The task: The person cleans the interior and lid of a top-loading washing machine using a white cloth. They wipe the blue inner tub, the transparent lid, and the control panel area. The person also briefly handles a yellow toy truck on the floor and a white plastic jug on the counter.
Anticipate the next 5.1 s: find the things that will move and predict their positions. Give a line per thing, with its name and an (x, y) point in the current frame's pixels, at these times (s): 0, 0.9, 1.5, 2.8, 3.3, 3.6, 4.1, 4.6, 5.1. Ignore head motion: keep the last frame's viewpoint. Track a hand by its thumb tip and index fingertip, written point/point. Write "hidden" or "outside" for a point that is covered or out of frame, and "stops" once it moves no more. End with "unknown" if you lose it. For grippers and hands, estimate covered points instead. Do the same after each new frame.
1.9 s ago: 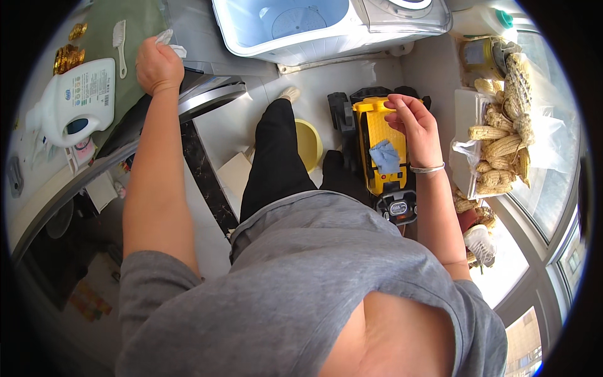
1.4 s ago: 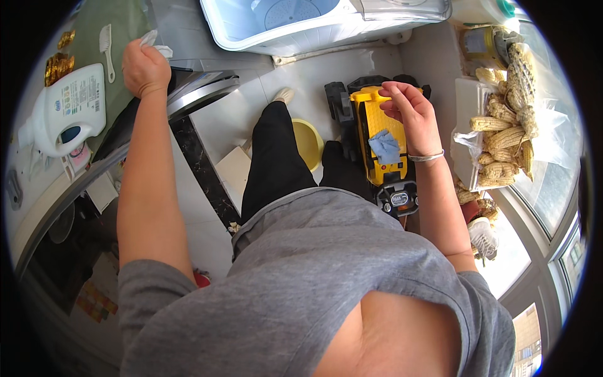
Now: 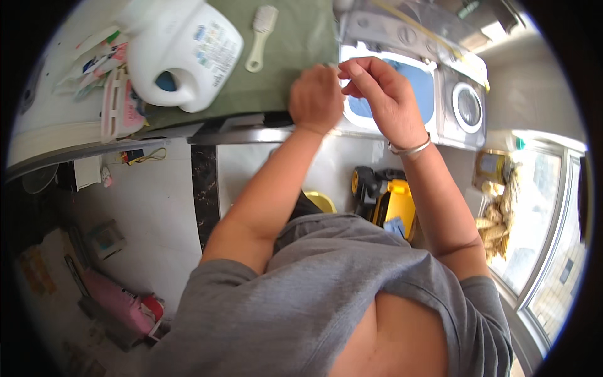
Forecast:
white cloth wipe: hidden (233, 152) (195, 195) (169, 227) (204, 231) (204, 227) (196, 215) (200, 164) (315, 103)
thin wooden stick: hidden hidden hidden hidden hidden hidden outside (276, 20) (355, 92)
left hand: (331, 82)/(329, 74) (231, 145)/(239, 139) (188, 186)/(191, 182) (159, 226)/(161, 224) (192, 229)/(195, 227) (193, 225)/(195, 222) (187, 211)/(189, 208) (198, 154)/(205, 151) (313, 83)/(328, 74)
right hand: (348, 70)/(341, 72) (303, 73)/(297, 63) (276, 57)/(285, 63) outside outside outside outside (303, 15)/(304, 15) (365, 97)/(362, 96)

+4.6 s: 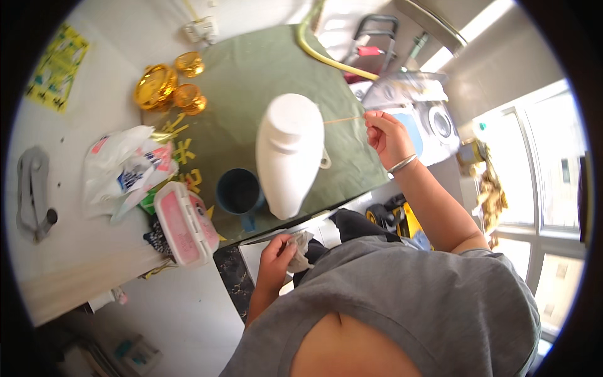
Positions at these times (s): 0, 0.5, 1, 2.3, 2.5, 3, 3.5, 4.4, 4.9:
white cloth wipe: (300, 252) (395, 181) (435, 159) (390, 130) (387, 129) (387, 122) (386, 120) (380, 120) (386, 119)
thin wooden stick: (345, 119) (404, 163) (435, 141) (394, 128) (390, 127) hidden hidden hidden hidden
left hand: (295, 244)/(298, 240) (392, 168)/(393, 157) (435, 147)/(434, 149) (390, 123)/(388, 122) (387, 123)/(385, 122) stops
right hand: (369, 115)/(367, 114) (411, 164)/(408, 164) (441, 148)/(435, 147) (395, 128)/(392, 130) (392, 128)/(390, 130) (392, 123)/(390, 124) (392, 117)/(391, 118) (386, 119)/(385, 119) (392, 118)/(392, 117)

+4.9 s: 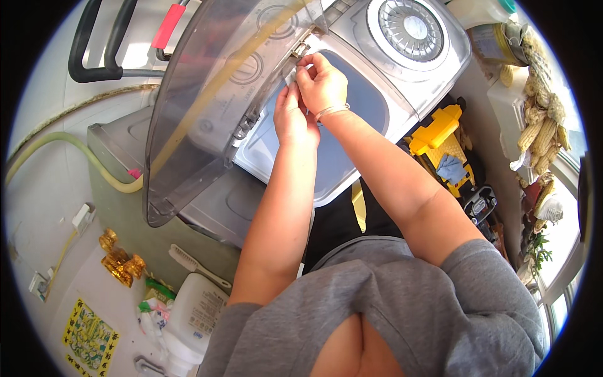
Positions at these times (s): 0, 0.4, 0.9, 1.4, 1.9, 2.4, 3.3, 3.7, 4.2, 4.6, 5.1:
white cloth wipe: (292, 80) (276, 100) (262, 115) (271, 104) (274, 101) (276, 104) (269, 122) (260, 121) (262, 120) (268, 115) (264, 118)
left hand: (289, 84)/(297, 77) (271, 109)/(282, 101) (267, 116)/(279, 102) (264, 116)/(279, 103) (265, 111)/(278, 103) (266, 116)/(280, 105) (264, 127)/(262, 125) (261, 129)/(270, 119) (261, 130)/(270, 118) (266, 127)/(273, 116) (264, 123)/(272, 110)
right hand: (299, 70)/(301, 66) (281, 91)/(284, 89) (268, 112)/(270, 110) (275, 95)/(280, 94) (283, 86)/(287, 87) (283, 91)/(286, 90) (274, 109)/(277, 107) (270, 112)/(270, 110) (272, 112)/(269, 110) (283, 113)/(282, 111) (275, 110)/(274, 108)

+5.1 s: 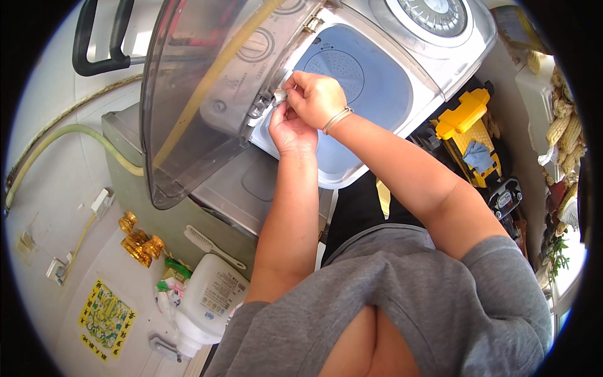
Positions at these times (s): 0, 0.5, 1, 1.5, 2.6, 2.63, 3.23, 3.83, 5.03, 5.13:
white cloth wipe: (281, 96) (288, 89) (287, 87) (283, 91) (306, 58) (306, 56) (316, 58) (310, 50) (309, 58) (309, 57)
thin wooden stick: hidden hidden hidden hidden (316, 47) (316, 45) (328, 60) hidden hidden hidden
left hand: (281, 101)/(290, 89) (280, 100)/(290, 91) (282, 94)/(296, 86) (281, 99)/(291, 88) (299, 72)/(313, 60) (300, 69)/(314, 58) (308, 62)/(309, 59) (298, 58)/(318, 48) (296, 60)/(307, 58) (295, 60)/(306, 57)
right hand: (291, 88)/(291, 85) (299, 74)/(300, 70) (297, 78)/(298, 73) (291, 83)/(292, 80) (319, 53)/(321, 51) (320, 50)/(322, 47) (335, 64)/(337, 62) (316, 53)/(319, 51) (317, 52)/(322, 53) (317, 48)/(321, 50)

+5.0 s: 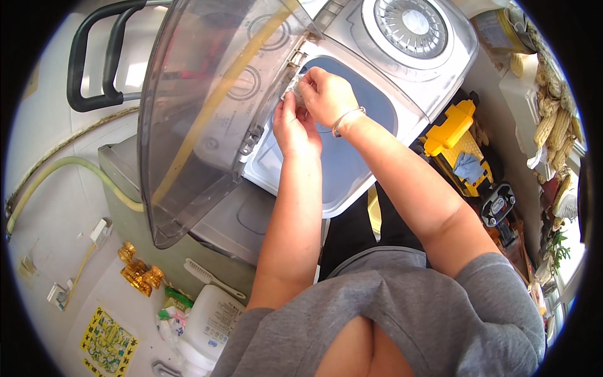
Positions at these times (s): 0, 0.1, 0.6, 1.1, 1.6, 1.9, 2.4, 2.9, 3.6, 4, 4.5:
white cloth wipe: (295, 90) (295, 90) (290, 92) (294, 91) (286, 91) (283, 94) (278, 99) (274, 108) (269, 119) (263, 128) (269, 133)
left hand: (283, 94)/(293, 90) (282, 94)/(293, 89) (285, 95)/(296, 86) (284, 99)/(290, 94) (283, 99)/(292, 92) (284, 93)/(295, 85) (282, 97)/(293, 89) (279, 112)/(290, 101) (273, 119)/(288, 106) (271, 133)/(281, 117) (282, 141)/(292, 128)
right hand: (303, 84)/(307, 84) (303, 81)/(307, 82) (298, 84)/(303, 84) (300, 75)/(304, 76) (294, 78)/(300, 77) (294, 82)/(296, 80) (284, 89)/(289, 87) (277, 105)/(280, 103) (276, 108)/(280, 105) (271, 126)/(271, 123) (280, 130)/(279, 129)

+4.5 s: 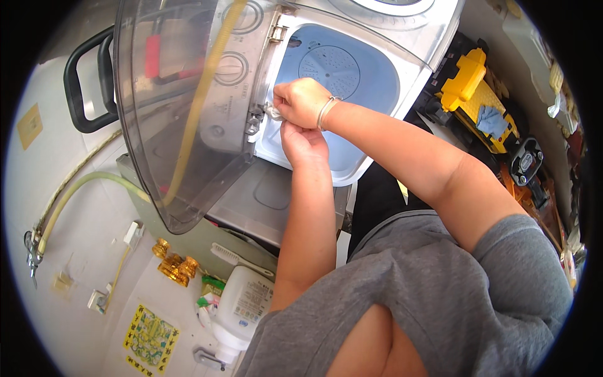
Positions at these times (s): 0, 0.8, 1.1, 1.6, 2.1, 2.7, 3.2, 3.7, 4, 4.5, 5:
white cloth wipe: (273, 111) (276, 125) (290, 112) (305, 98) (303, 93) (303, 80) (290, 67) (278, 85) (281, 83) (278, 88) (273, 94)
thin wooden stick: hidden hidden hidden hidden (293, 57) (307, 61) (291, 53) hidden hidden hidden hidden
left hand: (288, 116)/(296, 102) (286, 124)/(286, 117) (291, 120)/(283, 111) (303, 120)/(294, 99) (294, 96)/(297, 90) (301, 85)/(293, 75) (289, 71)/(287, 59) (279, 80)/(287, 65) (284, 77)/(286, 65) (283, 81)/(284, 74) (279, 92)/(284, 79)
right hand: (282, 106)/(282, 105) (289, 117)/(288, 115) (309, 107)/(314, 106) (317, 84)/(320, 86) (294, 74)/(299, 78) (321, 63)/(321, 64) (296, 57)/(299, 54) (282, 60)/(287, 57) (286, 55)/(291, 52) (284, 67)/(288, 62) (281, 76)/(284, 73)

